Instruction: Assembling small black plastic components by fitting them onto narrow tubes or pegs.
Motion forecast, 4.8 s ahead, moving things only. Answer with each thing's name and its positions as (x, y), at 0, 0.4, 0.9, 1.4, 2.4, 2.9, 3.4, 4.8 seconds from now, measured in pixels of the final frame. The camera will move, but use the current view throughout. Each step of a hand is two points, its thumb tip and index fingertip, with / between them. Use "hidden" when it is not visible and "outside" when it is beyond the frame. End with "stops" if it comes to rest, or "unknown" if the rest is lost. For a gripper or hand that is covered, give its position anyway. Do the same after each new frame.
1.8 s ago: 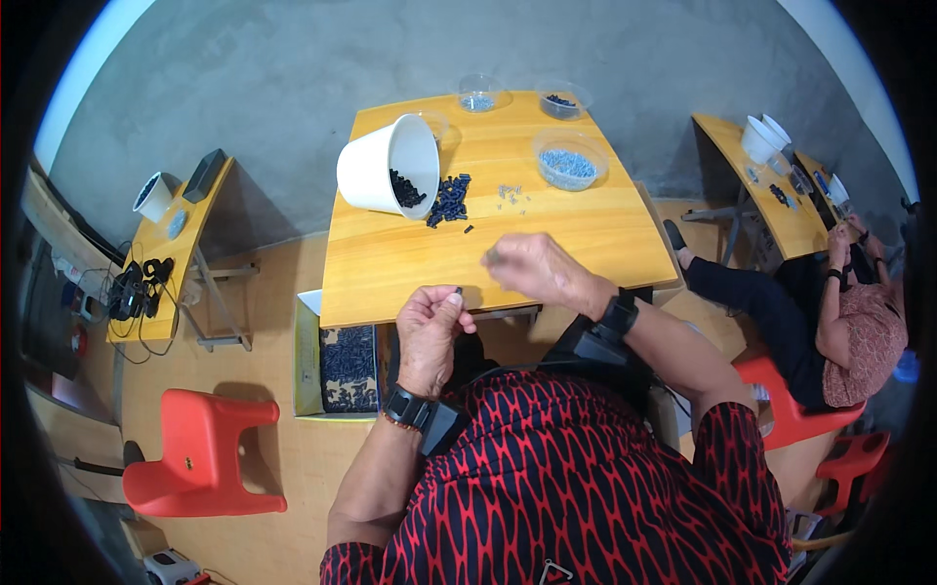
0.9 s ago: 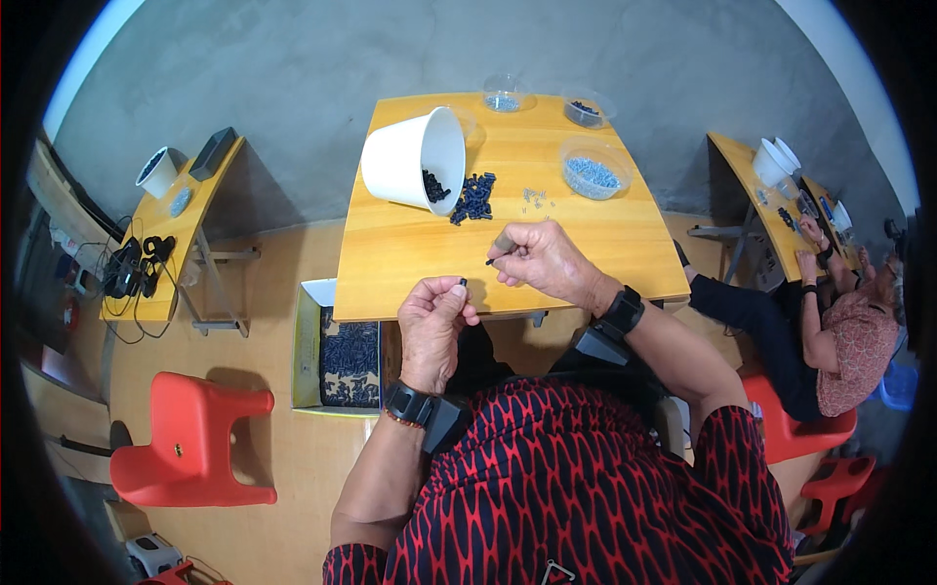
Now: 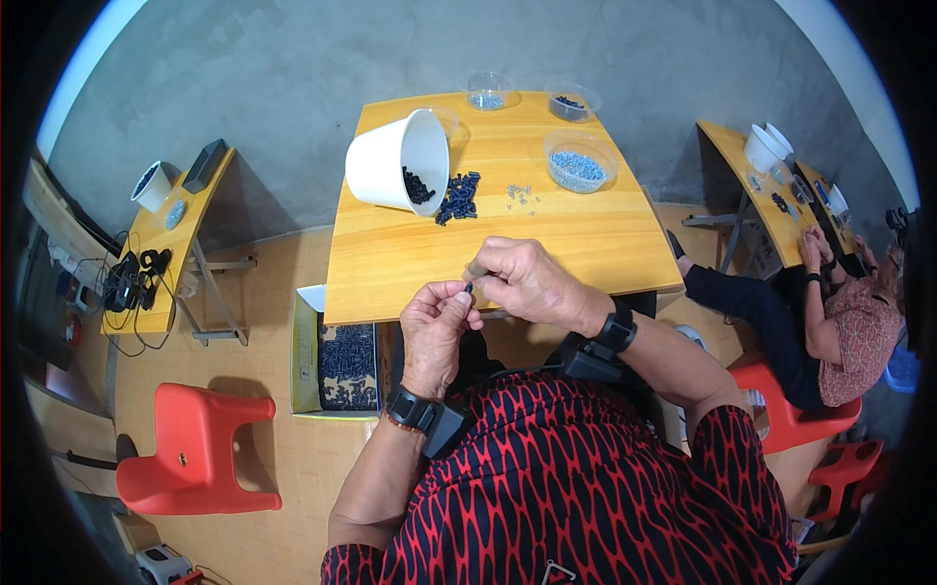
small black plastic housing: hidden hidden hidden hidden hidden hidden (488, 243) (451, 288)
left hand: (464, 294)/(464, 287) (467, 295)/(466, 288) (467, 296)/(468, 293) (461, 298)/(469, 295) (368, 283)/(367, 286) (300, 316)/(290, 321) (419, 283)/(414, 271) (452, 294)/(448, 286)
right hand: (482, 280)/(477, 277) (482, 282)/(485, 281) (485, 291)/(480, 292) (481, 314)/(488, 295) (475, 264)/(475, 254) (480, 217)/(482, 215) (496, 244)/(496, 246) (489, 238)/(490, 238)

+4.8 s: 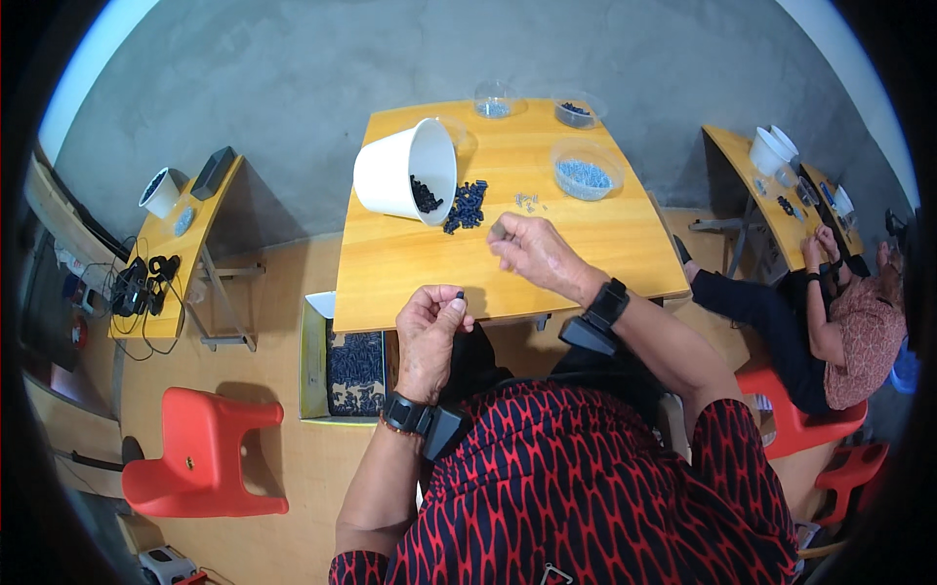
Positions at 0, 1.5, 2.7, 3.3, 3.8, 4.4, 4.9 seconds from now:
small black plastic housing: (460, 295) (484, 310) (482, 303) (473, 303) (442, 292) (442, 293) (460, 296)
left hand: (461, 301)/(457, 293) (475, 312)/(470, 309) (472, 307)/(471, 305) (467, 309)/(462, 308) (438, 297)/(434, 290) (440, 299)/(436, 290) (457, 302)/(456, 292)
right hand: (497, 246)/(498, 246) (496, 308)/(491, 299) (494, 306)/(493, 299) (505, 259)/(501, 254) (484, 229)/(476, 230) (504, 244)/(503, 239) (498, 265)/(497, 262)

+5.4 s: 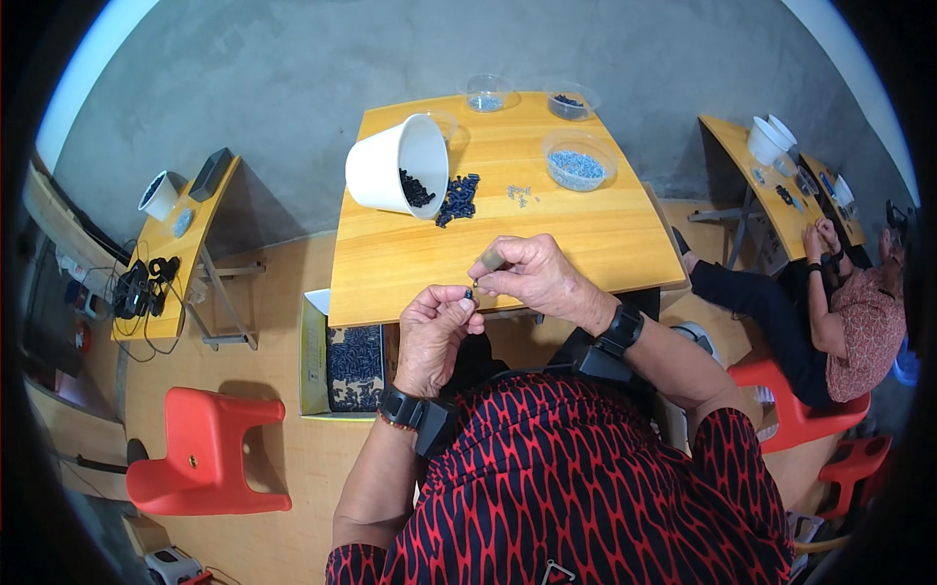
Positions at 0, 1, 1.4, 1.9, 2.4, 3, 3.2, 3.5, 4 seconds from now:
small black plastic housing: hidden hidden hidden hidden hidden hidden hidden (478, 224) (494, 255)
left hand: (466, 300)/(463, 293) (473, 305)/(472, 300) (465, 299)/(468, 297) (462, 301)/(470, 305) (461, 301)/(463, 305) (303, 319)/(298, 324) (307, 317)/(293, 326) (345, 289)/(329, 281) (455, 292)/(450, 276)
right hand: (484, 283)/(482, 277) (484, 300)/(478, 298) (485, 306)/(477, 280) (478, 315)/(487, 297) (474, 318)/(479, 304) (475, 219)/(478, 216) (476, 220)/(483, 218) (488, 223)/(493, 220) (499, 257)/(498, 248)

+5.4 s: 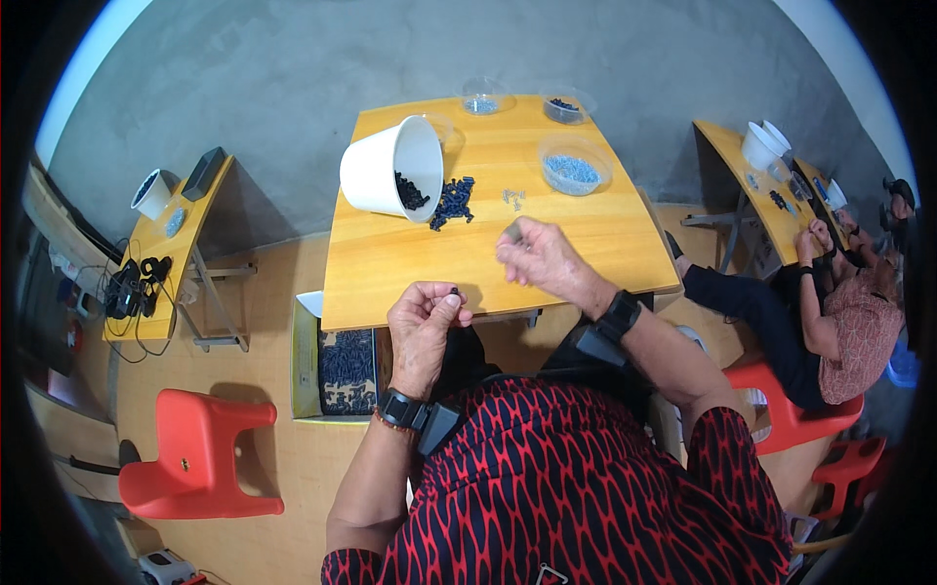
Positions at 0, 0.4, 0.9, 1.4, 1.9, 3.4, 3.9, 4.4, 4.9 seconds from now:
small black plastic housing: (454, 291) (463, 294) (468, 297) (452, 291) (438, 286) (468, 300) (470, 297) (476, 302) (348, 314)
thin black plastic peg: (470, 219) (470, 219) (470, 219) (470, 219) (465, 213) (465, 301) (461, 297) (466, 300) hidden
left hand: (455, 294)/(452, 290) (463, 298)/(462, 293) (463, 300)/(469, 299) (461, 301)/(463, 300) (438, 290)/(437, 288) (467, 303)/(465, 301) (464, 300)/(466, 300) (464, 301)/(471, 309) (446, 299)/(451, 305)
right hand: (502, 248)/(505, 253) (471, 280)/(474, 282) (477, 291)/(477, 293) (474, 299)/(473, 297) (479, 216)/(489, 215) (473, 287)/(475, 292) (480, 295)/(473, 285) (477, 313)/(488, 302) (457, 313)/(461, 300)

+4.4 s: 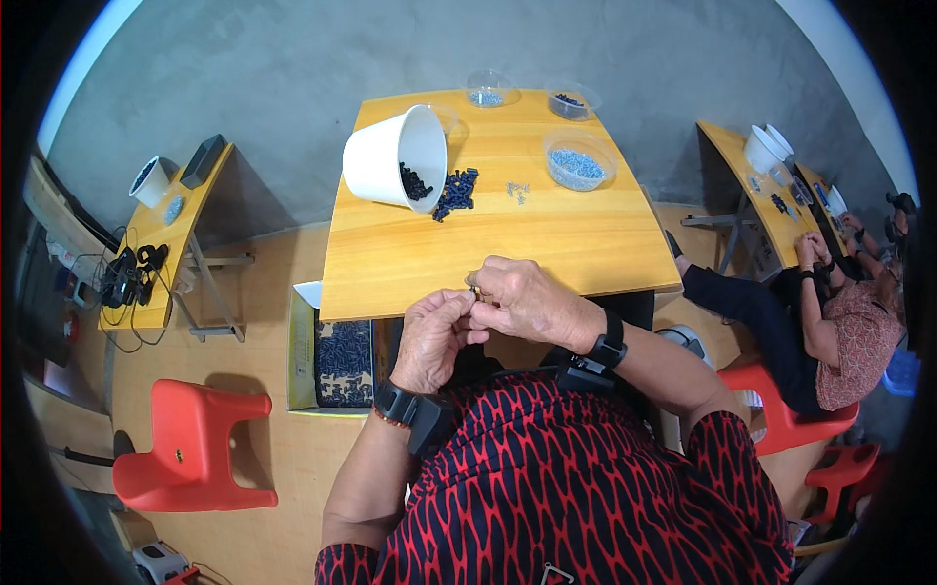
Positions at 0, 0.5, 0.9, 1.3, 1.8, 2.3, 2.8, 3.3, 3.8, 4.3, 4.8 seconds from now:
small black plastic housing: (477, 295) (347, 306) (276, 310) hidden hidden hidden hidden hidden hidden hidden hidden
small black plastic housing: hidden hidden hidden (464, 223) (477, 265) (469, 284) (455, 282) (442, 281) (459, 288) stops
left hand: (465, 294)/(471, 302) (446, 292)/(451, 297) (290, 307)/(288, 310) (299, 306)/(287, 315) (441, 279)/(446, 273) (464, 290)/(465, 282) (440, 282)/(435, 287) (444, 284)/(442, 280) (463, 293)/(458, 287) stops
right hand: (478, 306)/(488, 296) (457, 306)/(461, 293) (464, 215)/(458, 210) (473, 222)/(474, 219) (490, 269)/(489, 261) (477, 286)/(475, 278) (537, 206)/(533, 202) (538, 216)/(536, 217) (488, 275)/(484, 267) (481, 282)/(479, 273) (478, 286)/(476, 278)

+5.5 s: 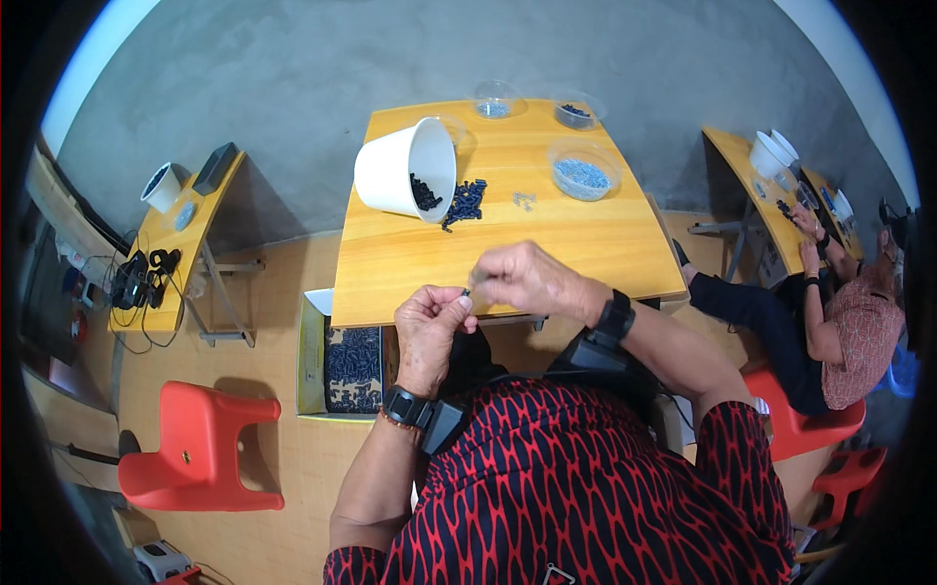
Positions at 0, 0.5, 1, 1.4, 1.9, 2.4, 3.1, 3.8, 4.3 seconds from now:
small black plastic housing: (466, 292) (426, 281) (454, 286) (478, 298) (478, 297) (479, 301) (487, 304) (482, 303) hidden
thin black plastic peg: (448, 230) (453, 227) (491, 271) (488, 286) (480, 288) (480, 292) (490, 301) hidden hidden
left hand: (464, 299)/(461, 296) (427, 285)/(422, 285) (452, 291)/(448, 287) (477, 303)/(474, 297) (474, 302)/(475, 299) (476, 304)/(480, 304) (482, 308)/(485, 309) (473, 306)/(481, 310) (459, 299)/(465, 308)
right hand: (486, 284)/(483, 282) (462, 229)/(468, 227) (498, 270)/(500, 270) (494, 286)/(487, 279) (485, 284)/(480, 281) (490, 287)/(483, 285) (497, 308)/(492, 301) (487, 320)/(492, 303) (474, 319)/(475, 303)

